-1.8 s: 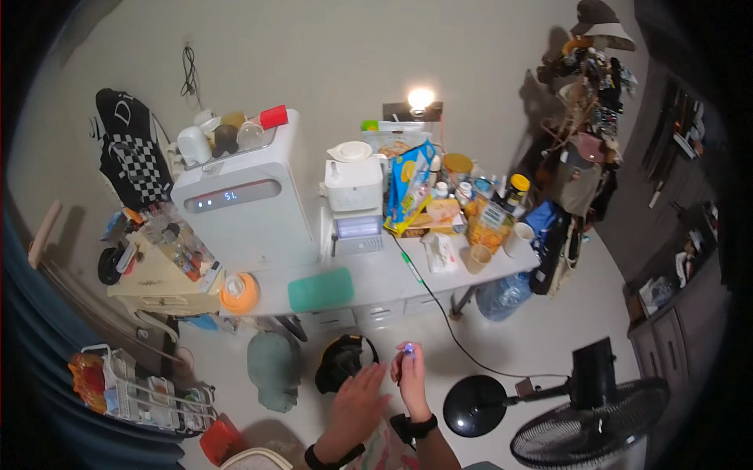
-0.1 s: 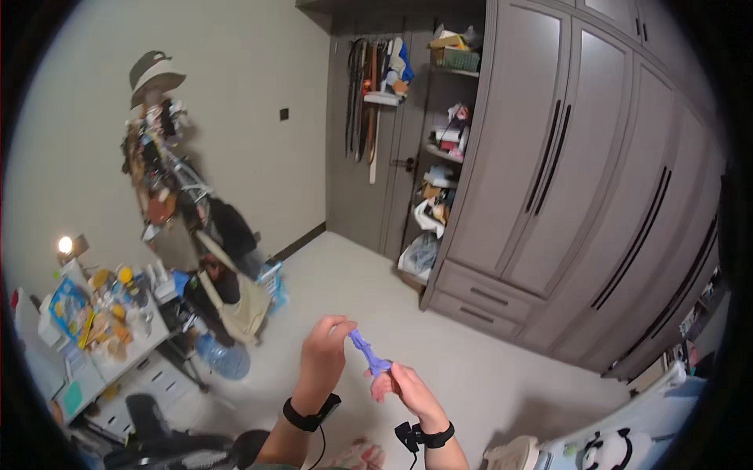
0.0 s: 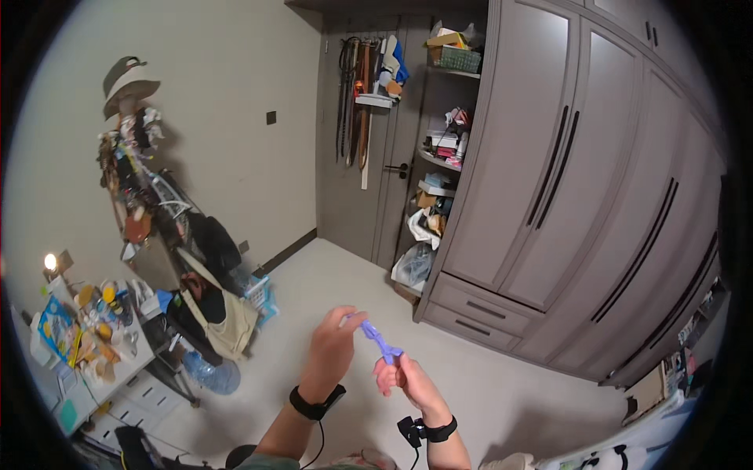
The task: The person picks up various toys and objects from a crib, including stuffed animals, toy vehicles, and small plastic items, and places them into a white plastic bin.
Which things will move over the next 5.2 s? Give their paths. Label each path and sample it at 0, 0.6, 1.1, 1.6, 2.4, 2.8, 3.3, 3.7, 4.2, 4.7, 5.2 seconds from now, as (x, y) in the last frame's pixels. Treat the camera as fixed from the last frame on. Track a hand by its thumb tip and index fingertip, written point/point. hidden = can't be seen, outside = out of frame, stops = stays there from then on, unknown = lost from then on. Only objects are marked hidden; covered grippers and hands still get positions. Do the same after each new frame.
purple plastic toy stick: (380, 342) (427, 168) (449, 131) (445, 126) (436, 123) hidden hidden hidden hidden hidden hidden
left hand: (349, 323)/(360, 313) (374, 204)/(376, 187) (369, 173)/(370, 164) (379, 172)/(380, 166) (345, 179)/(345, 173) (329, 227)/(325, 220) (316, 403)/(304, 397) outside unknown
right hand: (402, 350)/(377, 369) (436, 187)/(433, 197) (460, 144)/(465, 150) (459, 142)/(466, 144) (381, 175)/(381, 174) (342, 213)/(341, 212) (294, 335)/(294, 336) outside unknown

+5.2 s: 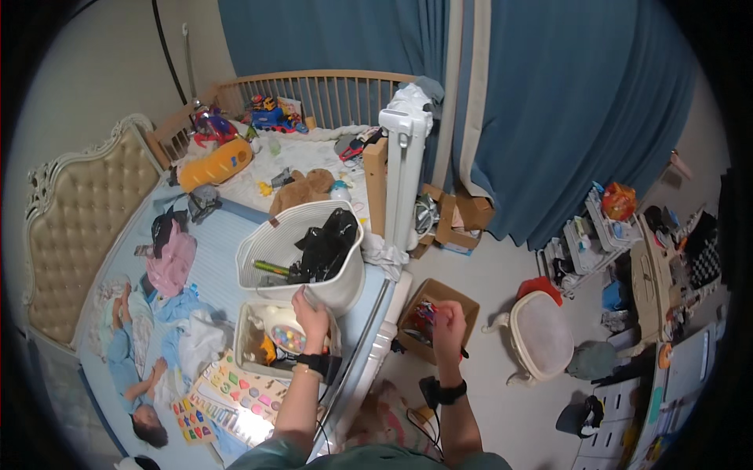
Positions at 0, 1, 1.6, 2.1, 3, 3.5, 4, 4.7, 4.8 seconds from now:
white plastic bin: (301, 253) (299, 259) (302, 265) (306, 287) (228, 296) (205, 303) stops
striped fabric basket: (282, 341) (276, 354) (256, 353) (271, 338) (271, 338) (271, 338) hidden hidden hidden
left hand: (320, 303)/(305, 286) (317, 328)/(315, 324) (275, 302)/(268, 301) (253, 264)/(247, 270) (180, 285)/(177, 288) (226, 201)/(219, 187) (282, 172)/(283, 164) (282, 137)/(287, 130) (275, 143)/(279, 136)
right hand: (441, 308)/(439, 306) (350, 258)/(352, 248) (353, 264)/(355, 253) (357, 282)/(360, 278) (270, 262)/(269, 265) (329, 155)/(327, 158) (331, 158)/(329, 162) (349, 149)/(346, 160) (354, 149)/(351, 158)

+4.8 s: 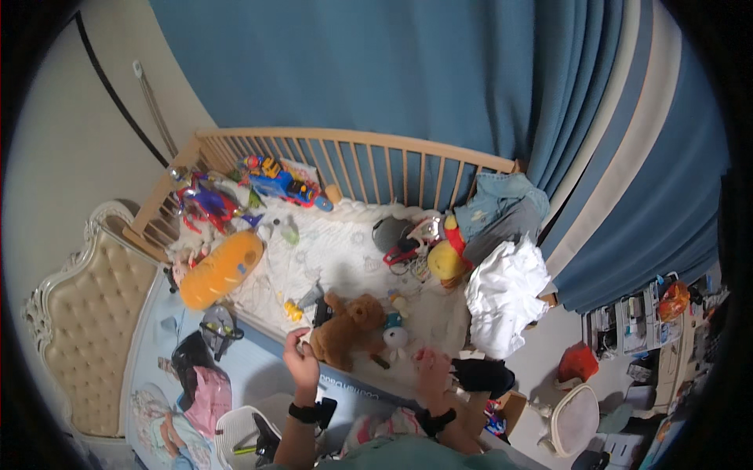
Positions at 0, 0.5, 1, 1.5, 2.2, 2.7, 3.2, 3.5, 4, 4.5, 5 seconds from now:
brown teddy bear: (347, 329) (347, 329) (347, 329) (347, 329) (347, 329) (347, 329) (347, 329) (345, 325) (389, 347) (405, 334) (405, 334)
left hand: (305, 345)/(308, 331) (266, 336)/(267, 327) (282, 385)/(281, 382) (297, 329)/(299, 327) (247, 304)/(250, 297) (212, 245)/(216, 239) (200, 214)/(204, 207) (209, 241)/(213, 235) (250, 249)/(252, 247) (302, 314)/(293, 313) (326, 279)/(323, 255)
right hand: (427, 349)/(422, 356) (461, 345)/(457, 348) (401, 345)/(400, 349) (417, 343)/(415, 347) (406, 330)/(403, 332) (385, 348)/(405, 332) (388, 346)/(404, 330) (331, 323)/(347, 307) (386, 352)/(393, 343) (386, 331)/(395, 322) (382, 344)/(391, 339)

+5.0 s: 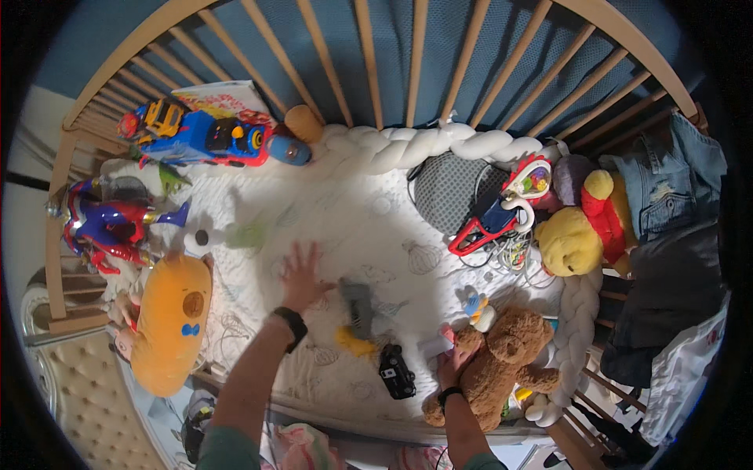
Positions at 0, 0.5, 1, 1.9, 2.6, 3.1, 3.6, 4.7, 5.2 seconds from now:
black toy truck chassis: (397, 371) (397, 371) (397, 371) (397, 371) (411, 359) (427, 351) (458, 359) (504, 413) (474, 321)
gray toy dump truck bed: (358, 308) (358, 308) (358, 308) (358, 308) (358, 308) (352, 302) (422, 410) (495, 443) (451, 322)
left hand: (330, 284)/(312, 243) (315, 278)/(303, 243) (320, 288)/(300, 240) (323, 287)/(309, 232) (326, 276)/(325, 244) (349, 286)/(350, 282) (451, 379)/(455, 376) (444, 426)/(478, 380) (432, 292)/(457, 286)
right hand: (442, 351)/(452, 340) (432, 360)/(437, 350) (431, 363)/(445, 346) (442, 356)/(459, 331) (407, 360)/(431, 351) (431, 348)/(439, 335) (461, 360)/(452, 340) outside outside

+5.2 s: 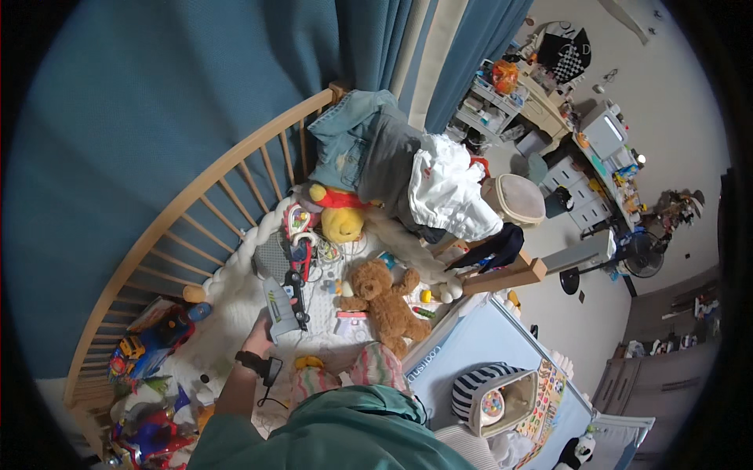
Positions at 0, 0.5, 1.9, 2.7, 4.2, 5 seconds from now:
white plastic bin: (468, 449) outside (256, 302) (256, 335) stops
black toy truck chassis: (296, 300) (287, 302) (209, 353) (232, 327) hidden hidden
gray toy dump truck bed: (279, 307) (269, 306) (205, 376) (242, 328) stops
pink and white toy phone: (351, 321) (351, 321) (351, 321) (351, 321) (268, 316) (285, 312)
left hand: (276, 305)/(287, 295) (270, 295)/(285, 291) (202, 366)/(204, 353) (242, 329)/(236, 334) (250, 382)/(235, 364) (245, 381)/(231, 359)
right hand: (491, 442)/(497, 442) outside (265, 366)/(253, 364) (327, 336)/(321, 333) (286, 325)/(288, 316) (390, 306)/(402, 292)

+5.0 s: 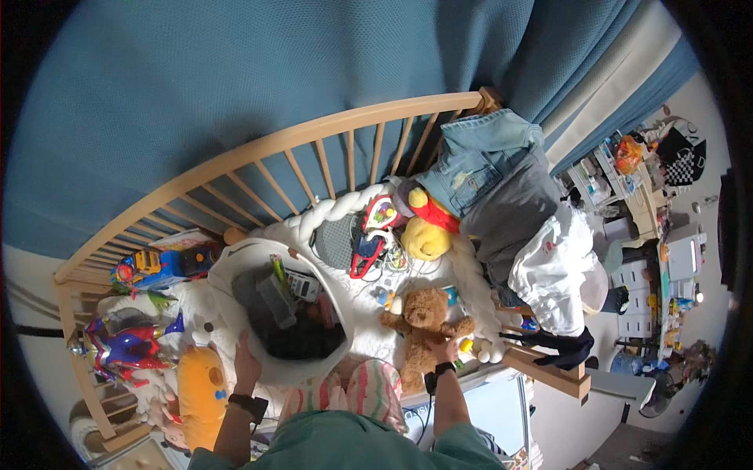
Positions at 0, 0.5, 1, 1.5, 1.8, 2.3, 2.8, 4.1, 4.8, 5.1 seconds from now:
white plastic bin: (282, 310) (284, 310) (283, 311) (284, 309) (261, 309) (261, 309) (292, 301) (276, 309) (203, 332) (203, 332)
brown teddy bear: (426, 331) (411, 373) (403, 343) (414, 314) (379, 319) (237, 377) (161, 390) (155, 315) stops
Winnie the Pooh plush: (427, 228) (427, 228) (427, 228) (427, 228) (427, 228) (427, 228) (427, 228) (434, 225) (396, 296) (199, 339)
left hand: (251, 350)/(248, 325) (254, 352)/(250, 326) (259, 352)/(251, 323) (260, 352)/(251, 325) (285, 352)/(269, 328) (242, 397)/(233, 385) (170, 401)/(162, 396) (267, 363)/(249, 346) (322, 388)/(299, 333) (236, 381)/(229, 353)
right hand: (429, 339)/(447, 330) (417, 381)/(426, 376) (415, 357)/(419, 347) (423, 332)/(428, 322) (403, 345)/(403, 322) (283, 394)/(270, 363) (320, 358)/(317, 342) (426, 238)/(457, 236) (432, 304)/(414, 299) (265, 338)/(260, 332)

